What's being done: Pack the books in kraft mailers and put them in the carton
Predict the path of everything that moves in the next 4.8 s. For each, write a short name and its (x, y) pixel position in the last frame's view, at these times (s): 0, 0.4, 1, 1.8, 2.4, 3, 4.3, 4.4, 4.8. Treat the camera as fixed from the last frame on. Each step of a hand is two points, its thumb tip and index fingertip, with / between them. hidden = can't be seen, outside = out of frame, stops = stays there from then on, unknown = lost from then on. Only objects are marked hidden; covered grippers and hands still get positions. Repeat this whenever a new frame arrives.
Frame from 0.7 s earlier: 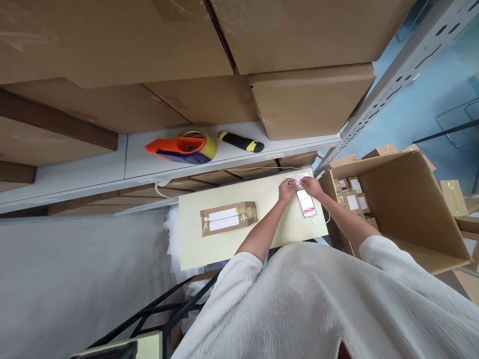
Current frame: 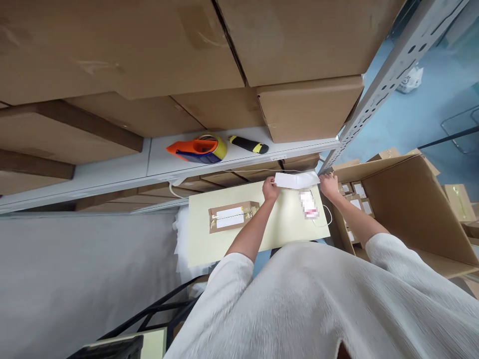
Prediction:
taped kraft mailer box: (234, 215) (234, 215) (234, 215) (236, 219) (236, 218) (236, 219) (314, 211) (332, 211) (388, 213)
white adhesive label: (288, 181) (271, 186) (241, 210) (233, 216) (233, 219) (233, 220) (315, 211) (332, 211) (389, 212)
left hand: (276, 185)/(276, 179) (267, 191)/(262, 181) (227, 205)/(221, 197) (221, 220)/(214, 209) (221, 222)/(221, 212) (228, 234)/(222, 216) (301, 225)/(298, 204) (317, 224)/(314, 203) (368, 217)/(371, 203)
right hand: (322, 182)/(319, 180) (316, 182)/(314, 173) (252, 208)/(255, 207) (244, 215)/(246, 201) (246, 215)/(246, 207) (244, 232)/(245, 213) (325, 230)/(336, 212) (342, 230)/(353, 213) (400, 232)/(410, 217)

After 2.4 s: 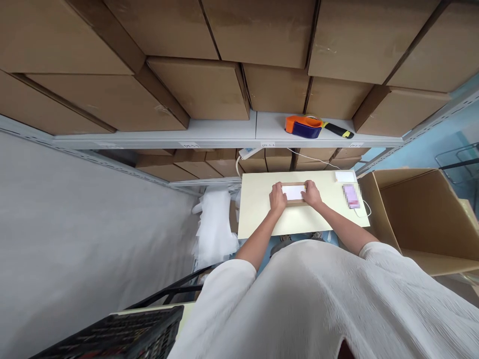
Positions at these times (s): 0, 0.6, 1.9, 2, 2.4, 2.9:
taped kraft mailer box: (293, 193) (294, 194) (369, 190) (382, 192) (423, 198) (405, 212)
white adhesive label: (293, 192) (294, 193) (368, 189) (381, 191) (421, 197) (405, 212)
left hand: (282, 194)/(283, 186) (288, 205)/(285, 188) (361, 199)/(358, 183) (375, 200)/(371, 184) (413, 200)/(412, 190) (397, 210)/(389, 196)
right hand: (304, 192)/(304, 185) (301, 205)/(302, 190) (380, 206)/(388, 193) (393, 207)/(401, 194) (437, 214)/(442, 204) (417, 221)/(428, 216)

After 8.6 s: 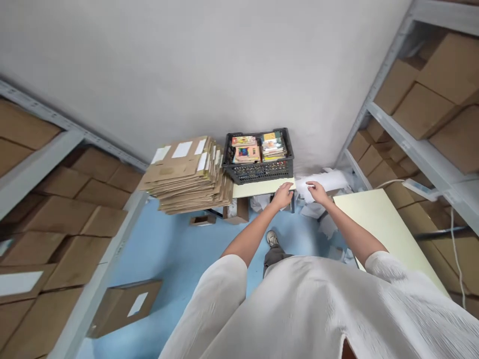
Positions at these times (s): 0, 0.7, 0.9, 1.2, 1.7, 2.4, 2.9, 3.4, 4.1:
small pink book: (246, 155) (246, 155) (245, 156) (245, 157) (251, 149) (336, 167) (365, 209) (367, 215) (367, 218)
left hand: (291, 192)/(294, 184) (242, 165)/(245, 158) (241, 163)/(244, 156) (240, 162)/(243, 158) (240, 150)/(245, 149) (326, 165)/(330, 166) (359, 201)/(362, 204) (356, 207)/(360, 213) (352, 214)/(359, 215)
right hand: (308, 187)/(305, 184) (256, 162)/(252, 160) (254, 161)/(250, 158) (254, 160)/(251, 159) (255, 150)/(254, 148) (343, 174)/(339, 171) (374, 218)/(368, 216) (371, 227)/(373, 223) (359, 222)/(362, 220)

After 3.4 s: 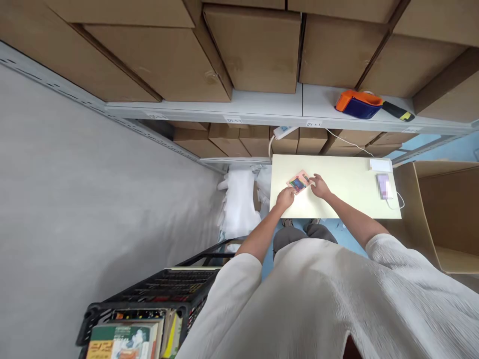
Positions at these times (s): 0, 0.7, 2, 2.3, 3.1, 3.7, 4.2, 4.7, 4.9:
small pink book: (299, 182) (301, 182) (294, 180) (290, 182) (295, 183) (299, 181) (290, 181) (287, 175) (282, 169)
right hand: (312, 186)/(308, 179) (303, 192)/(301, 186) (300, 179)/(295, 187) (293, 188)/(292, 194) unknown

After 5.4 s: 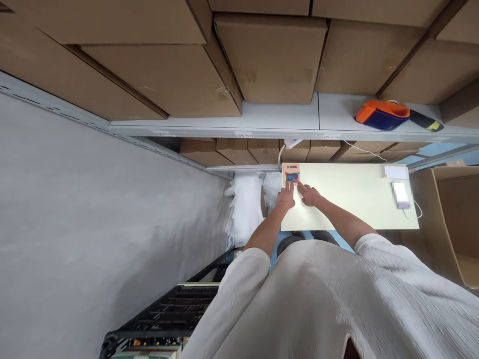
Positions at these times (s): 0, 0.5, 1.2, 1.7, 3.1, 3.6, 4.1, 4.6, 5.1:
black and yellow utility knife: (425, 122) (425, 122) (413, 118) (417, 163) (393, 206) stops
orange and blue tape dispenser: (382, 115) (382, 115) (382, 115) (382, 115) (378, 113) (383, 125) (376, 190) (372, 199) (378, 197)
left hand: (296, 201)/(293, 185) (309, 202)/(308, 188) (350, 204)/(343, 190) (361, 207)/(354, 196) (348, 200)/(341, 189) (343, 200)/(338, 188) (347, 205)/(343, 193) (344, 208)/(341, 197) (335, 209)/(333, 198)
right hand: (301, 201)/(296, 188) (352, 190)/(350, 181) (408, 121)/(409, 118) (409, 170)/(409, 168) (382, 122)/(382, 107) (390, 138)/(385, 129) (376, 197)/(376, 196) (370, 204)/(369, 202) (365, 195)/(364, 193)

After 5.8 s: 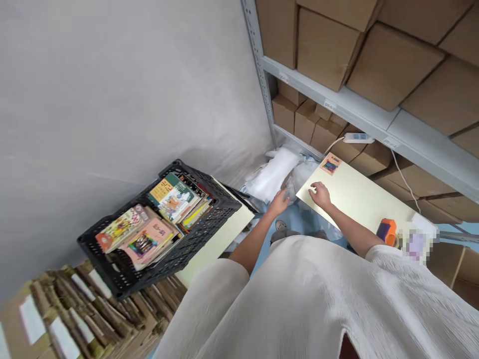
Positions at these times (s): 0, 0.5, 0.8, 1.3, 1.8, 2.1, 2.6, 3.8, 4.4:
white foam wrapping sheet: (274, 173) (274, 173) (274, 173) (274, 173) (274, 172) (272, 170) (278, 166) (325, 197) (328, 199)
left hand: (289, 197)/(289, 189) (271, 189)/(270, 184) (268, 181)/(267, 178) (264, 177)/(263, 174) (265, 173)/(262, 169) (268, 173)/(270, 168) (277, 164)/(282, 163) (300, 189)/(303, 191) (311, 195)/(315, 193)
right hand: (310, 190)/(310, 188) (286, 180)/(284, 179) (281, 177)/(279, 177) (278, 178)/(277, 178) (278, 177)/(276, 178) (279, 174)/(276, 174) (291, 160)/(288, 155) (346, 217)/(342, 214) (339, 216)/(338, 214)

